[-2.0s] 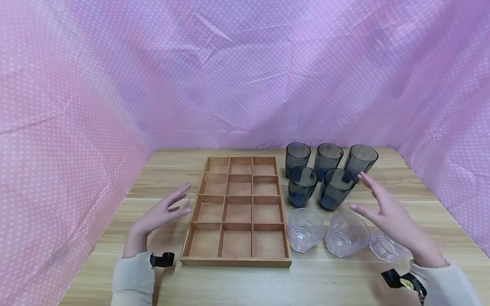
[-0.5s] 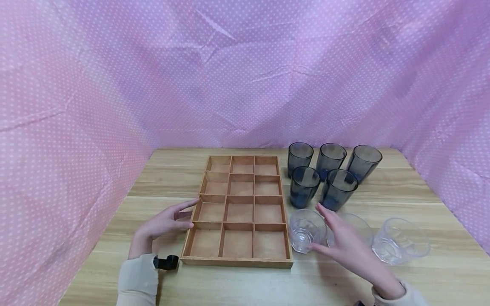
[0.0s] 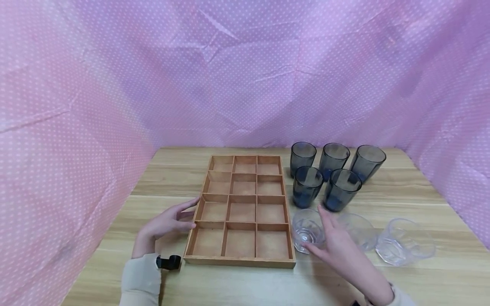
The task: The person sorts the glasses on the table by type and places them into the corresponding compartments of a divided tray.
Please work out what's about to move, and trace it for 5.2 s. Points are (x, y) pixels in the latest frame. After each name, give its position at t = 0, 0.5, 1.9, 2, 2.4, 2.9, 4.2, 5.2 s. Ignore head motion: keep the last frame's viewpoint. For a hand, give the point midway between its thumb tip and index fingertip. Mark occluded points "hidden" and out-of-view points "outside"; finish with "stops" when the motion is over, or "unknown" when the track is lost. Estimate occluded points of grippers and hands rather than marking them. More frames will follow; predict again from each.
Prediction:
clear faceted glass: (309, 230) (309, 230) (304, 216) (303, 216) (295, 213) (279, 207) (241, 183) (220, 172)
right hand: (311, 227) (310, 227) (303, 215) (303, 215) (295, 212) (277, 206) (240, 180) (219, 166)

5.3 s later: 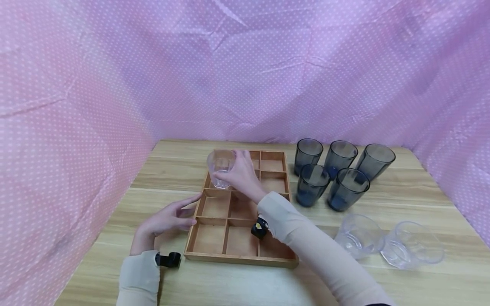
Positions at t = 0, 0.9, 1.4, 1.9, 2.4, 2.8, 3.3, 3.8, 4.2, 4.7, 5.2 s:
right hand: (220, 162) (217, 168) (216, 171) (219, 170) (229, 173) (242, 176) (256, 192) (272, 204) (286, 213) (315, 223) (355, 227)

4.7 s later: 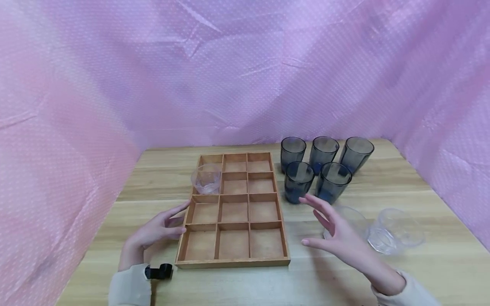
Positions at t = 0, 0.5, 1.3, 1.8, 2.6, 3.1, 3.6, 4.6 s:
clear faceted glass: (347, 227) (347, 227) (347, 227) (346, 229) (344, 232) (327, 232) (304, 217) (257, 189)
right hand: (301, 218) (340, 219) (360, 224) (356, 231) (350, 233) (331, 232) (309, 218) (261, 185)

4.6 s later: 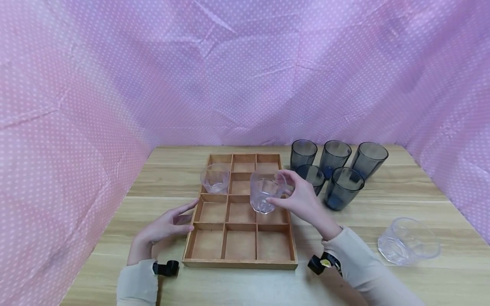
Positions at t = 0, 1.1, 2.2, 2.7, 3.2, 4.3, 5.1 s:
clear faceted glass: (267, 191) (246, 173) (243, 178) stops
right hand: (271, 187) (247, 167) (245, 178) (245, 179) (244, 179) (258, 185) (282, 195)

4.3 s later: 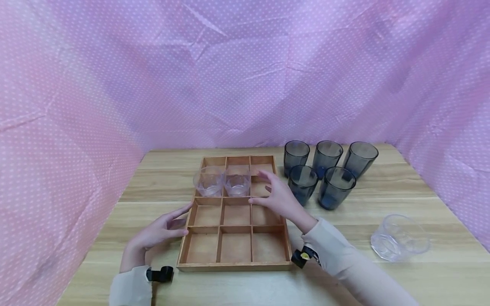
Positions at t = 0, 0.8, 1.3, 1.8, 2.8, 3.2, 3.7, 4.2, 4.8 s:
right hand: (252, 186) (275, 195) (292, 201) (316, 206) (372, 222) (398, 227) (423, 232) (416, 238) (410, 239)

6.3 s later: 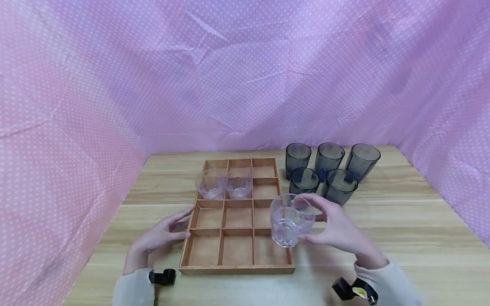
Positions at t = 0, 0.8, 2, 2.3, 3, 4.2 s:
clear faceted glass: (292, 219) (268, 194) (265, 178) (265, 178) (264, 178) (267, 183)
right hand: (297, 219) (270, 195) (267, 180) (267, 178) (267, 175) (274, 180)

